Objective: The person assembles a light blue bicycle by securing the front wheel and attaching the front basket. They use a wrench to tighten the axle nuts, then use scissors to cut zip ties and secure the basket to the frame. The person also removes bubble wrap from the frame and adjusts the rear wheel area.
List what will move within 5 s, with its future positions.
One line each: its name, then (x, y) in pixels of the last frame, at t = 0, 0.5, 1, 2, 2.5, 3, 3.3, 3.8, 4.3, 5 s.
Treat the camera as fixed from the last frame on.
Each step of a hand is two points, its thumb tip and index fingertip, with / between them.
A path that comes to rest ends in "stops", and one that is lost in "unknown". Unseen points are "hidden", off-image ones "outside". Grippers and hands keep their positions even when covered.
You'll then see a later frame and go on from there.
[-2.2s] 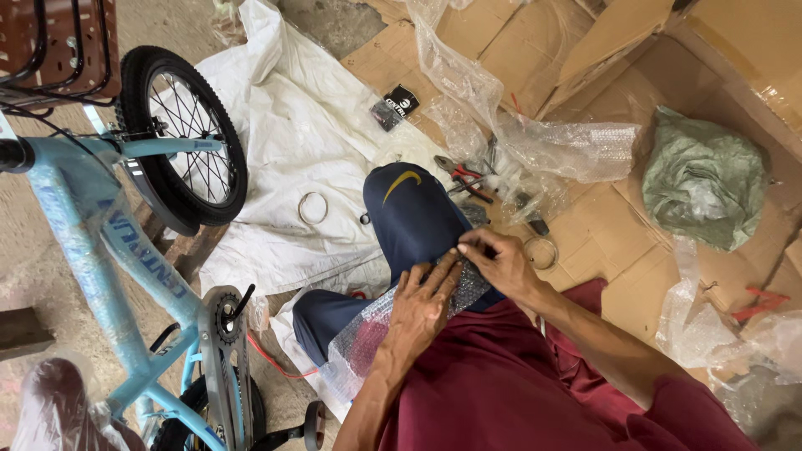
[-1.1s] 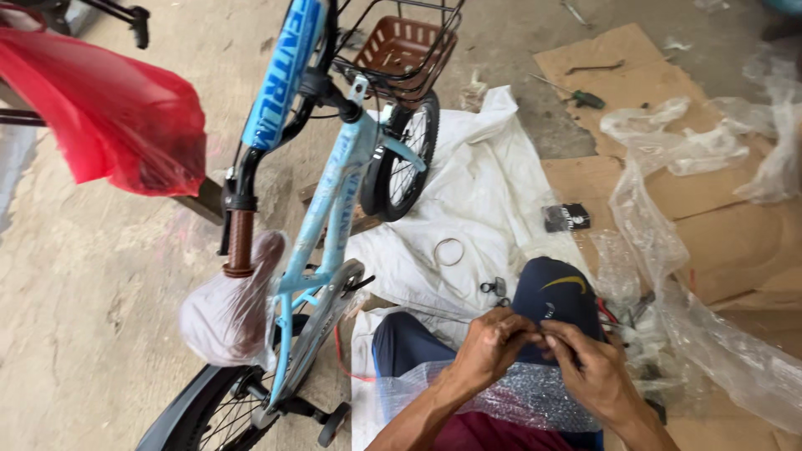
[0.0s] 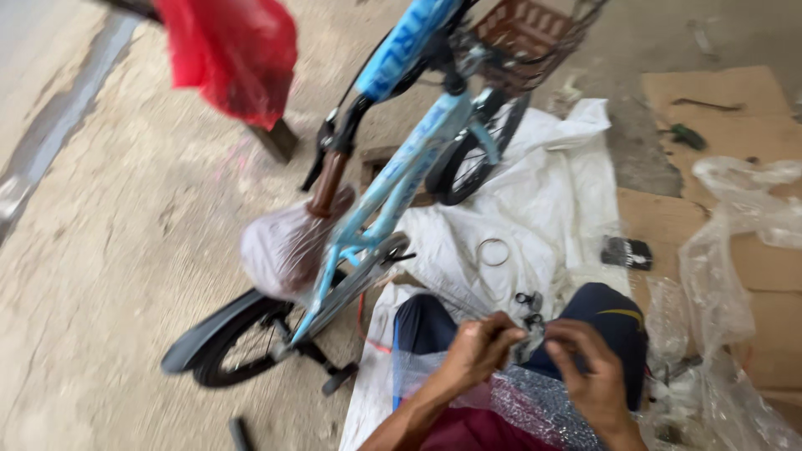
bubble wrap strip: (508, 395) (482, 386) (545, 364) (624, 317) (580, 278) (493, 156) (480, 160) (476, 148) (486, 144) (483, 140)
left hand: (513, 338)/(511, 344) outside (501, 343)/(503, 335) (472, 303)/(469, 299) (503, 241)/(509, 225) (477, 174)/(468, 156) (476, 166)/(471, 158) (448, 155)/(448, 159) (460, 144)/(468, 141) (467, 158)/(479, 142)
right hand: (554, 345)/(553, 332) (510, 395)/(508, 355) (582, 367)/(582, 341) (645, 316)/(662, 282) (605, 248)/(590, 233) (504, 150)/(496, 146) (489, 160)/(477, 157) (494, 139)/(495, 139) (486, 142)/(485, 126) (483, 149)/(484, 132)

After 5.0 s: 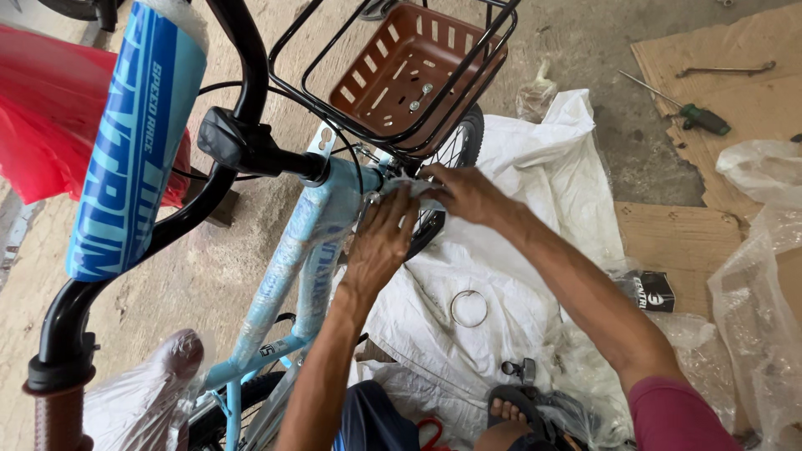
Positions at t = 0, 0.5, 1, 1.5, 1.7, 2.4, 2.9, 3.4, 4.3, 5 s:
bubble wrap strip: (414, 190) (434, 188) (442, 172) (454, 193) (447, 195) (407, 203) (406, 202) (399, 204) (408, 206) (429, 198)
left hand: (398, 217)/(410, 193) (397, 225)/(409, 194) (408, 202)/(412, 186) (411, 199)/(409, 193) (409, 200)/(409, 192) (406, 219)/(402, 212) (396, 221)/(398, 211) (426, 209)/(414, 202) (431, 208)/(428, 198) (432, 209)/(429, 199)
right hand: (421, 197)/(418, 175) (437, 170)/(432, 166) (450, 169)/(445, 164) (457, 177)/(456, 173) (458, 181)/(456, 178) (413, 250)/(411, 228) (423, 226)/(433, 200) (416, 206)/(419, 195) (441, 206)/(434, 195) (544, 125)/(547, 121)

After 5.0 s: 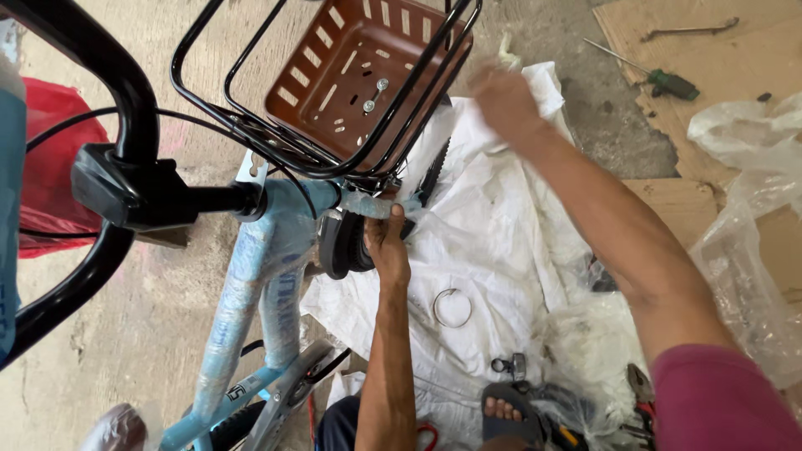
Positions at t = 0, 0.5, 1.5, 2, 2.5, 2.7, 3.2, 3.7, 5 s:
bubble wrap strip: (395, 194) (400, 200) (379, 212) (382, 216) (377, 206) (371, 193) (401, 227) (387, 195) (380, 209)
red-handled scissors: (426, 437) (426, 437) (426, 437) (426, 437) (426, 437) (426, 437) outside (475, 368) (535, 259)
red plastic strap: (316, 411) (316, 411) (316, 411) (316, 411) (316, 411) (316, 411) (316, 411) (417, 397) (471, 212)
left hand: (398, 207)/(394, 196) (399, 211)/(396, 200) (390, 215)/(386, 205) (395, 214)/(382, 208) (387, 212)/(368, 206) (385, 204)/(356, 188) (390, 199)/(378, 183) (395, 212)/(393, 204) (394, 251)/(384, 244)
right hand: (506, 104)/(509, 100) (464, 205)/(448, 185) (410, 188)/(412, 182) (414, 255)/(411, 244) (448, 416)/(447, 409) (567, 391)/(569, 380) outside (477, 398)/(472, 392) (535, 265)/(532, 249)

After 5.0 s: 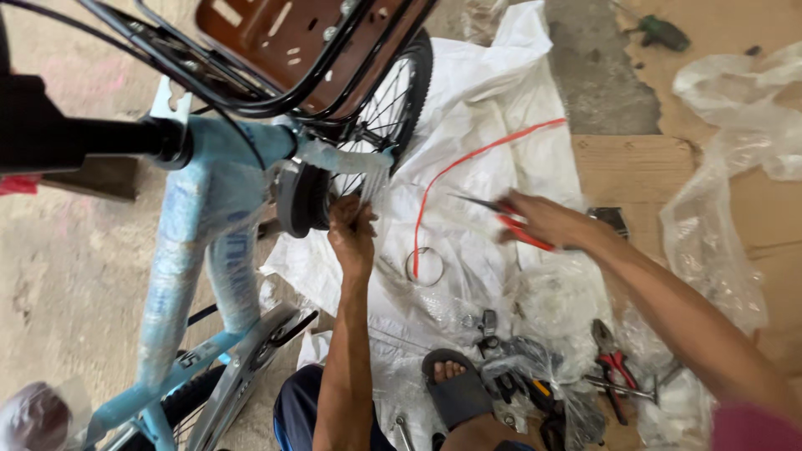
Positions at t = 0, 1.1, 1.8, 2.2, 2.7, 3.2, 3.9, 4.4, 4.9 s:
bubble wrap strip: (351, 163) (349, 171) (351, 167) (352, 167) (337, 145) (352, 147) stops
thin roll of clear tape: (424, 266) (424, 266) (424, 266) (424, 266) (424, 266) (424, 266) (454, 254) (409, 209) (417, 209)
red-handled scissors: (511, 219) (420, 195) (524, 222) stops
red plastic strap: (449, 168) (462, 156) stops
left hand: (366, 209)/(355, 201) (386, 225)/(371, 205) (376, 202)/(374, 187) (352, 189)/(361, 180) (356, 167)/(359, 151) (381, 160)/(372, 153) (396, 193)/(388, 182) (407, 185)/(401, 177) (407, 187)/(404, 183)
right hand: (511, 226)/(509, 209) (417, 233)/(424, 181) (420, 182)/(424, 176) (390, 182)/(396, 150) (370, 160)/(367, 131) (395, 208)/(393, 189) (468, 264)/(463, 258) (433, 207)/(424, 195) (424, 201)/(417, 193)

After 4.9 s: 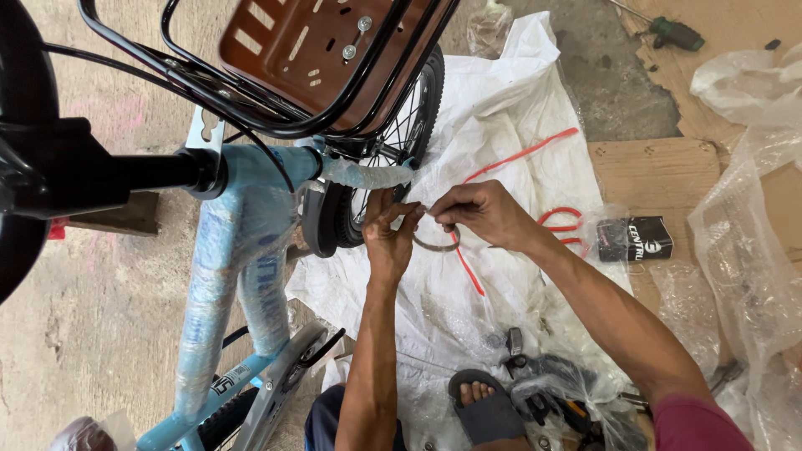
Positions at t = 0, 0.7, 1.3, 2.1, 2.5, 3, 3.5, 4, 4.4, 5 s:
bubble wrap strip: (367, 174) (369, 178) (369, 180) (375, 183) (376, 181) (373, 180) (364, 173) (364, 173) (364, 173) (342, 161)
thin roll of clear tape: (435, 229) (407, 234) (401, 217) (399, 193) (417, 150) (442, 89) (485, 140) (393, 241) (398, 265) (405, 297)
left hand: (424, 208)/(420, 204) (398, 212)/(392, 199) (376, 204)/(387, 200) (387, 190)/(389, 178) (396, 191)/(385, 176) (402, 181)/(387, 176) (403, 206)/(382, 199) (401, 252)/(392, 249) (388, 235)/(388, 206) (397, 184)/(398, 164)
right hand: (442, 220)/(434, 213) (410, 201)/(408, 202) (407, 187)/(406, 182) (377, 167)/(384, 166) (386, 152)/(386, 153) (428, 56)/(434, 63) (479, 133)/(478, 134) (415, 228)/(398, 228) (376, 186)/(370, 184) (400, 299)/(398, 300)

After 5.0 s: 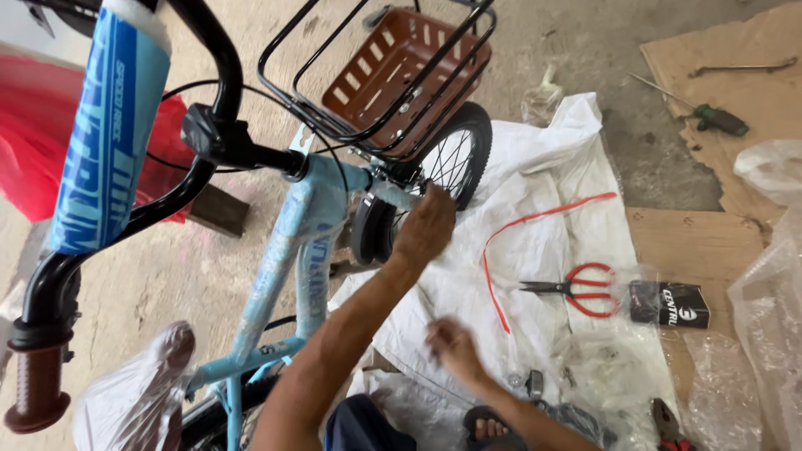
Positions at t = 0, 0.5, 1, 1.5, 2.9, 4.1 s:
light blue bicycle: (291, 251) (304, 263) (306, 266) (314, 266) (328, 260) (326, 253)
bubble wrap strip: (396, 195) (421, 199) (438, 196) (438, 196) (442, 197) (434, 204)
thin roll of clear tape: (435, 328) (468, 206) (473, 220) (500, 208) (473, 194) (464, 201)
right hand: (429, 331)/(428, 332) (459, 226)/(434, 213) (463, 246)/(474, 227) (492, 224)/(469, 185) (464, 198)/(460, 187) (454, 212)/(454, 194)

